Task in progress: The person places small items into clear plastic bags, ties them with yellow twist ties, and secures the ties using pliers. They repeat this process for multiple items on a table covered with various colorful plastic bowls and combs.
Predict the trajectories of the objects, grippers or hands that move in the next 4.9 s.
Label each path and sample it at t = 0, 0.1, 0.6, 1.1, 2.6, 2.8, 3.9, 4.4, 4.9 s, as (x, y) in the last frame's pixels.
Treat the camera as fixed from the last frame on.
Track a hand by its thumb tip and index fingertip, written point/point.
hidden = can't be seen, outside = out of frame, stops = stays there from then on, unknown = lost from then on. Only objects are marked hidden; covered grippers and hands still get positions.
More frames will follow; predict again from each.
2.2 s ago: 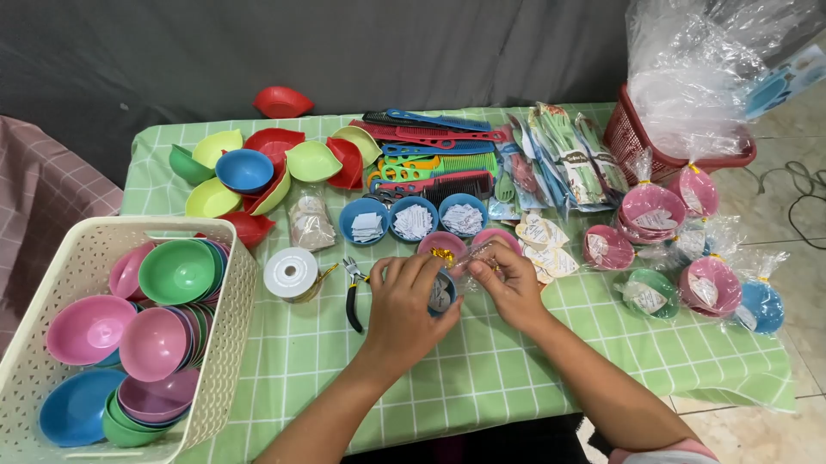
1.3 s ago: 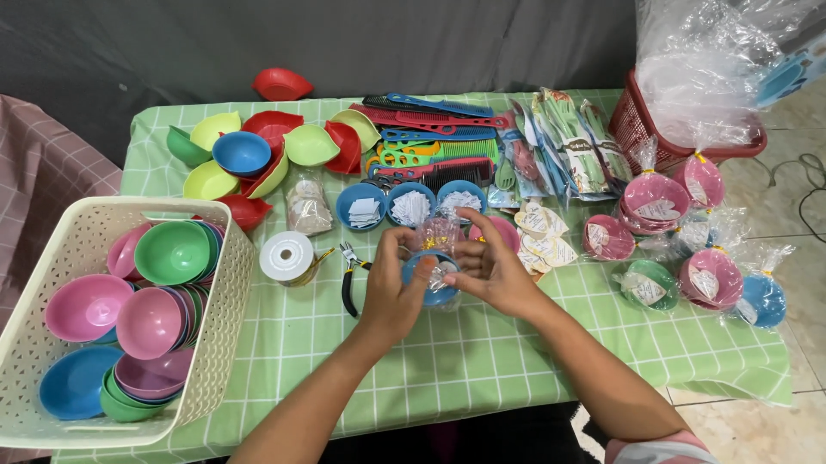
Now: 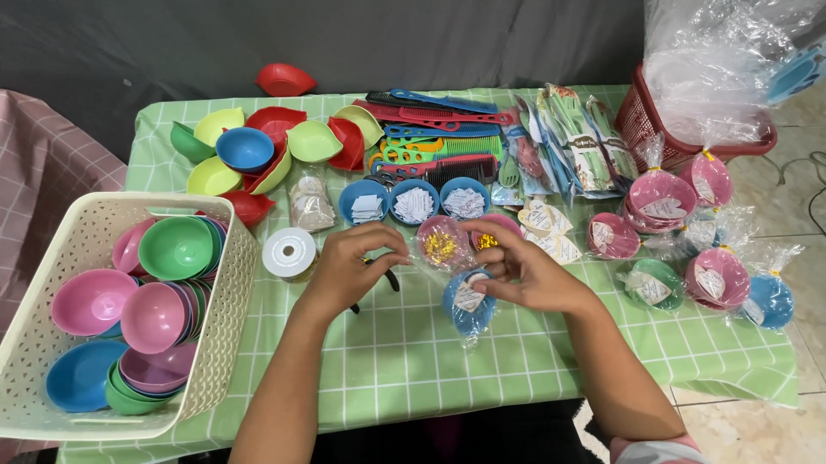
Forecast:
blue bowl in clear plastic bag with heart tag: (469, 300) (484, 301) (494, 320) (505, 319) stops
black-handled pliers: (373, 275) (373, 275) (373, 275) (373, 275) (373, 275) (373, 275) (356, 271) (368, 256) (367, 255)
gold twist tie: hidden hidden hidden hidden (345, 249) (346, 247) (339, 217) stops
left hand: (404, 253)/(406, 259) (401, 239)/(401, 244) (316, 204)/(321, 205) (311, 280)/(326, 237) (325, 260)/(327, 262) (325, 256)/(328, 257) (330, 242)/(332, 229) (324, 249)/(339, 226) (324, 252)/(340, 227)
right hand: (478, 289)/(459, 227) (492, 287)/(478, 219) (507, 315)/(507, 264) (506, 306)/(511, 262) (365, 234)/(356, 238) (366, 233)/(360, 235) (357, 303)/(366, 265) (370, 267)/(364, 253) (355, 269)/(352, 246)

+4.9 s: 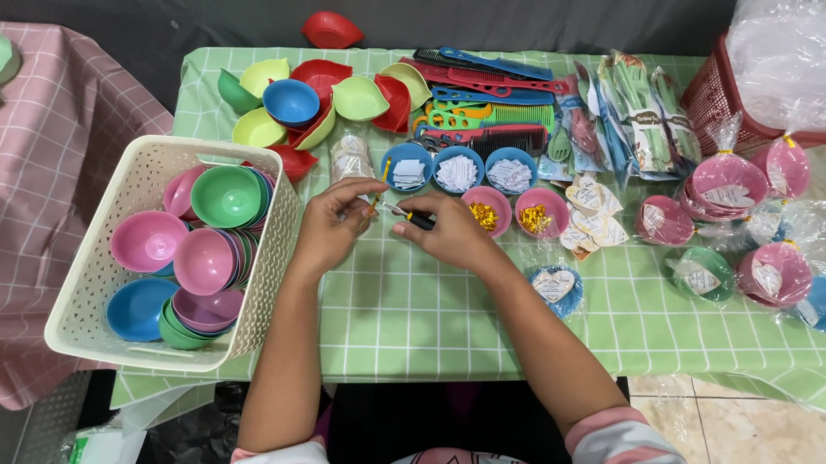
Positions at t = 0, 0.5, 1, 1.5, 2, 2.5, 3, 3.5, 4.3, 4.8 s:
black-handled pliers: (412, 217) (411, 217) (409, 218) (406, 218) (401, 217) (403, 216) (408, 219) (404, 208) (401, 231) (403, 227)
gold twist tie: (383, 180) (385, 181) (384, 182) (384, 181) (382, 179) (384, 179) (386, 184) (391, 178) (385, 195) (391, 208)
left hand: (367, 211)/(385, 186) (367, 212)/(387, 190) (368, 212)/(387, 189) (369, 215)/(386, 189) (368, 218)/(384, 184) (373, 213)/(354, 170) (372, 210)/(365, 185) (375, 215)/(364, 184) (372, 195)/(377, 195) (385, 215)/(387, 200)
right hand: (397, 230)/(395, 206) (398, 229)/(392, 209) (398, 229)/(392, 212) (384, 231)/(395, 227) (383, 228)/(396, 225) (379, 227)/(396, 223) (386, 227)/(396, 231) (390, 216)/(404, 206) (391, 246)/(395, 232) (393, 243)/(396, 222)

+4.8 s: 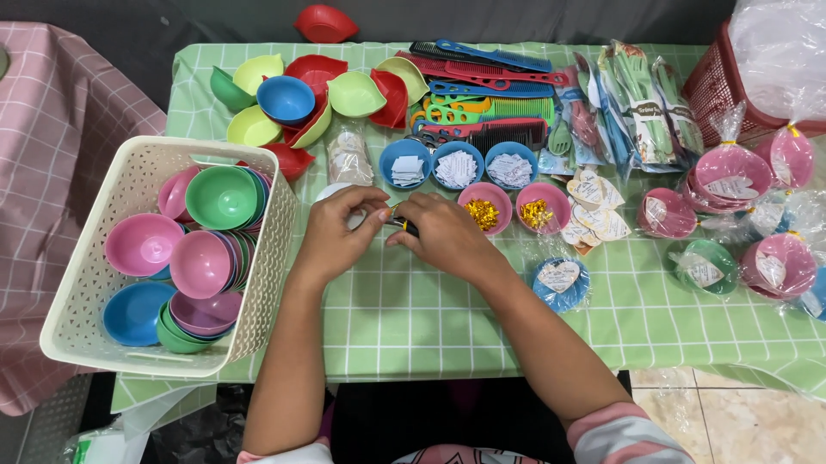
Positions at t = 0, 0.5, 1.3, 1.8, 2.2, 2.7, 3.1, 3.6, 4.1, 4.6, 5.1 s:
blue bowl in clear plastic bag with heart tag: (561, 282) (561, 282) (561, 282) (562, 284) (550, 272) (548, 278) (555, 279) (482, 227) (474, 231) (472, 228) (478, 238)
black-handled pliers: (403, 224) (402, 222) (381, 235) (385, 222) stops
gold twist tie: (391, 206) (368, 189) (381, 202) (459, 273) hidden hidden hidden hidden hidden hidden hidden
left hand: (385, 213)/(387, 198) (366, 196)/(367, 184) (370, 210)/(373, 211) (446, 271)/(452, 275) (490, 280)/(480, 270) (508, 239)/(498, 259) (509, 248)/(514, 238) (481, 214)/(468, 203) (484, 215)/(480, 200) (477, 211)/(476, 198) (456, 188)/(437, 169)
right hand: (394, 242)/(396, 220) (399, 236)/(398, 216) (374, 253)/(385, 224) (583, 259)/(590, 243) (573, 258)/(575, 253) (571, 262)/(570, 260) (578, 261)/(581, 253) (500, 223)/(510, 177) (498, 200)/(486, 204) (482, 213)/(475, 187) (489, 216)/(472, 204)

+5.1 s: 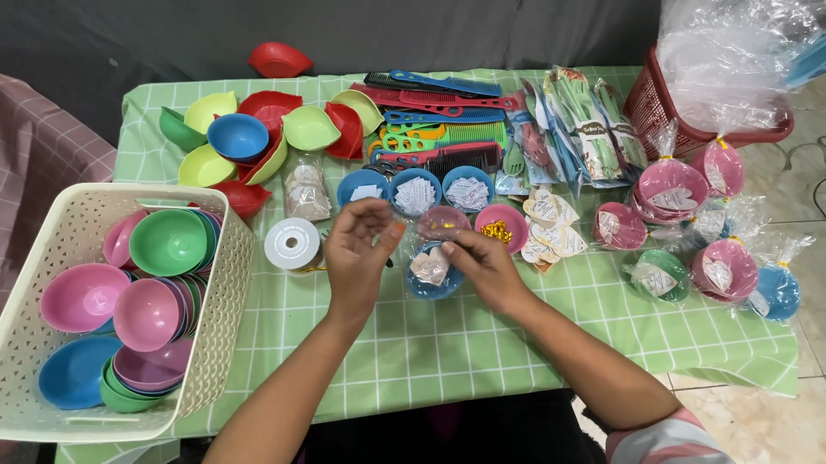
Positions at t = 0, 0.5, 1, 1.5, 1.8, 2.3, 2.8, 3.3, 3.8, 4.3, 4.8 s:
blue bowl in clear plastic bag with heart tag: (434, 268) (428, 260) (427, 269) (434, 274) (441, 280) (436, 272) (428, 293) (438, 276) (441, 284) (443, 289) (445, 291)
left hand: (404, 222)/(385, 203) (435, 245)/(428, 226) (439, 252)/(435, 244) (440, 257)/(440, 248) (441, 257)/(447, 248) (442, 253)/(426, 228) (435, 243)/(438, 238) (436, 251)/(434, 245) (442, 252)/(440, 251) (438, 250)/(441, 245) (446, 259)/(440, 246)
right hand: (442, 245)/(425, 234) (438, 242)/(424, 230) (443, 239)/(432, 259) (446, 248)/(429, 266) (453, 244)/(442, 265) (440, 251)/(437, 261) (427, 274)/(430, 282) (446, 246)/(434, 253) (450, 252)/(433, 251) (451, 255)/(443, 261) (440, 268)/(439, 259)

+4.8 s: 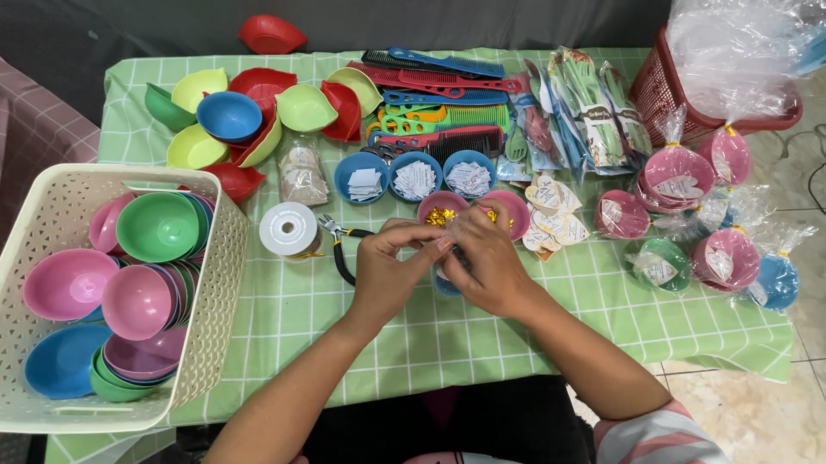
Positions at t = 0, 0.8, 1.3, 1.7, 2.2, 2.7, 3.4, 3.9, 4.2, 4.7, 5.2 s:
blue bowl in clear plastic bag with heart tag: (447, 277) (450, 291) (450, 270) (460, 279) (454, 278) (446, 275) (446, 279) (444, 292) (437, 289) (393, 253) (398, 261)
left hand: (449, 245)/(443, 231) (440, 238)/(439, 227) (457, 244)/(457, 221) (457, 247)/(469, 239) (450, 246)/(455, 234) (446, 246)/(446, 235) (450, 248)/(462, 238) (456, 260)/(460, 247) (453, 253)/(452, 247) (394, 216)/(393, 211) (399, 222)/(393, 215)
right hand: (441, 254)/(441, 244) (443, 255)/(442, 265) (455, 227)/(429, 199) (433, 227)/(418, 217) (447, 243)/(426, 206) (458, 240)/(459, 236) (453, 247)/(454, 238) (450, 257)/(459, 250) (447, 244)/(452, 246) (437, 270)/(424, 275) (439, 281)/(422, 270)

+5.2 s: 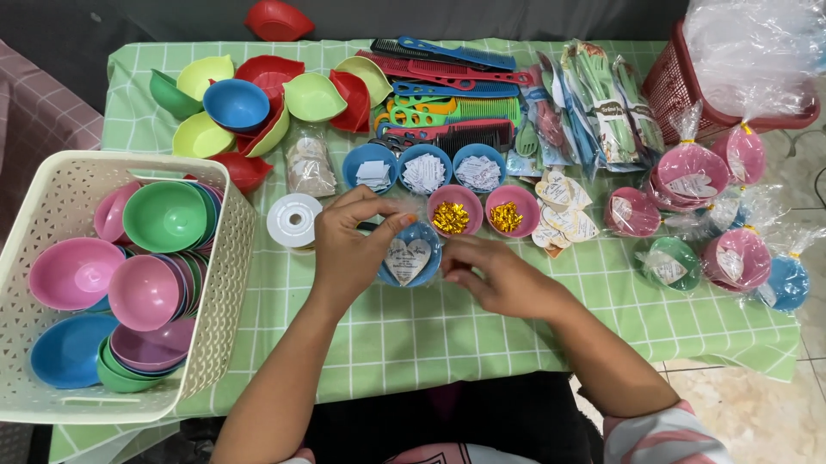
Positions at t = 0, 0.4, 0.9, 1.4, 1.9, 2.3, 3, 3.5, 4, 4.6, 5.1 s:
blue bowl in clear plastic bag with heart tag: (409, 255) (425, 267) (431, 270) (434, 268) (441, 269) (439, 295) (438, 271) (436, 264) (441, 263) (446, 265) (437, 255)
gold twist tie: hidden (486, 211) (459, 221) (452, 226) (448, 231) (463, 262) (450, 234) stops
left hand: (411, 215)/(406, 208) (434, 226)/(437, 217) (444, 227)/(447, 215) (438, 228)/(439, 219) (440, 222)/(442, 224) (459, 260)/(435, 226) (440, 235)/(426, 216) (438, 232)/(418, 212) (440, 233)/(437, 234) (444, 235)/(424, 219) (447, 236)/(418, 206)
right hand: (449, 276)/(432, 265) (505, 207)/(501, 203) (481, 220)/(475, 213) (461, 232)/(464, 227) (463, 236)/(466, 215) (458, 267)/(443, 229) (456, 236)/(456, 240) (457, 231)/(459, 232) (462, 230)/(466, 229) (462, 226)/(464, 226) (455, 229)/(456, 229)

